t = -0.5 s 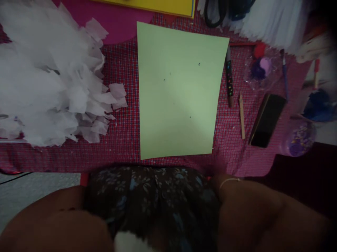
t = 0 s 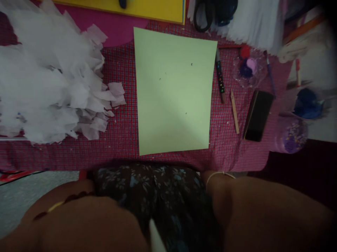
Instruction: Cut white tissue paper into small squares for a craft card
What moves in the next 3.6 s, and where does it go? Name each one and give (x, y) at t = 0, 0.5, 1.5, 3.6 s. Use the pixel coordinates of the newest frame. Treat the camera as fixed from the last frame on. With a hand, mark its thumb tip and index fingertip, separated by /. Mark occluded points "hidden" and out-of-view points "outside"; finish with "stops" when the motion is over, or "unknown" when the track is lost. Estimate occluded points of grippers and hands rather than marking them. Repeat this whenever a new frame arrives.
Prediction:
white tissue sheet: hidden (165, 125) (159, 126) (153, 128)

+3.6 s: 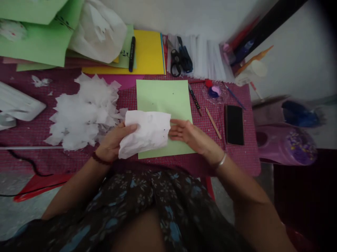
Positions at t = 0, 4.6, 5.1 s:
left hand: (141, 125)/(142, 122) (203, 117)/(218, 76) (200, 123)/(215, 86)
right hand: (185, 119)/(172, 122) (191, 84)/(185, 54) (172, 77)/(159, 72)

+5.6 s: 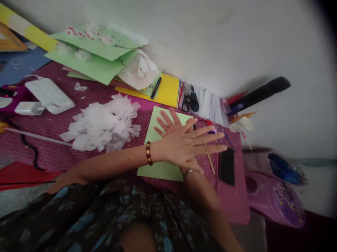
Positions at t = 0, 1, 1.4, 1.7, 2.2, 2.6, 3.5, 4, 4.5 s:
white tissue sheet: hidden (167, 140) (161, 140) (163, 139) (165, 143) (165, 143) (167, 142) (169, 131) (163, 137)
left hand: (202, 164)/(219, 139) (163, 142)/(167, 139) (161, 144)/(168, 132) (164, 142)/(165, 133) (163, 144)/(164, 138) (162, 138)/(159, 136) (161, 147)/(163, 138) (160, 130)/(158, 127) (156, 129)/(154, 129)
right hand: (192, 121)/(188, 115) (165, 146)/(166, 129) (164, 144)/(166, 137) (169, 140)/(170, 142) (170, 139)/(172, 140) (178, 135)/(175, 134) (182, 135)/(185, 137) (174, 136)/(178, 133) (167, 145)/(169, 138)

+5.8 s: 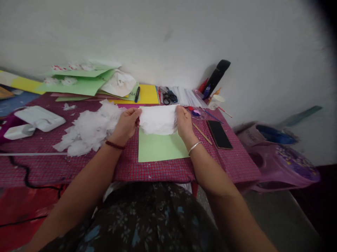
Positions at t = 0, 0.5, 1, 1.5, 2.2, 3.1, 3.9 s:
white tissue sheet: (158, 119) (156, 130) (154, 122) (152, 124) (154, 125) (151, 135) (155, 126)
left hand: (143, 110)/(140, 116) (161, 126)/(154, 126) (148, 110)/(146, 115) (147, 111)/(144, 113) (154, 117)/(150, 112) (145, 113)/(144, 119) unknown
right hand: (177, 105)/(175, 114) (158, 116)/(161, 123) (166, 113)/(169, 116) (174, 105)/(174, 108) (160, 116)/(164, 122) (155, 128)/(161, 132) (163, 117)/(166, 120)

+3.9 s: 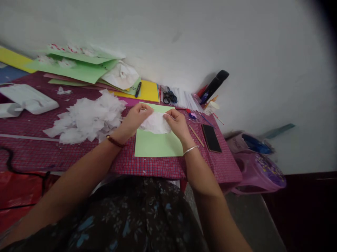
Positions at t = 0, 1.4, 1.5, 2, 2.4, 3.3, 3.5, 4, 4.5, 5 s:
white tissue sheet: (155, 122) (156, 131) (156, 131) (152, 131) (150, 133) (150, 133) (149, 129) (148, 128) (152, 126) (152, 133)
right hand: (164, 115)/(166, 118) (159, 118)/(161, 121) (160, 117)/(162, 121) (159, 118)/(159, 117) (158, 119)/(160, 122) (159, 118)/(161, 120) (163, 117)/(165, 119) (162, 117)/(163, 118) (158, 115)/(160, 119) (157, 119)/(163, 125)

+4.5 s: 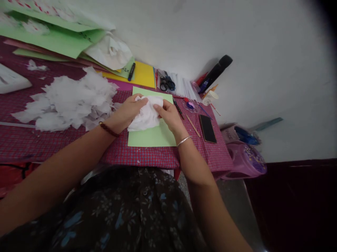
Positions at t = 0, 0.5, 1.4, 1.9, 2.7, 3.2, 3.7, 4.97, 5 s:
white tissue sheet: (146, 114) (146, 122) (145, 113) (149, 116) (149, 118) (151, 124) (148, 120) stops
left hand: (148, 100)/(145, 102) (149, 104)/(148, 104) (137, 93)/(138, 96) (148, 103)/(147, 100) (146, 102)/(146, 104) (150, 109)/(150, 112) (149, 106)/(148, 105) (145, 111)/(151, 103) (146, 110)/(150, 105)
right hand: (154, 101)/(156, 107) (153, 106)/(159, 113) (157, 106)/(160, 109) (156, 105)/(159, 105) (156, 106)/(159, 109) (157, 108)/(160, 110) (156, 106)/(159, 108) stops

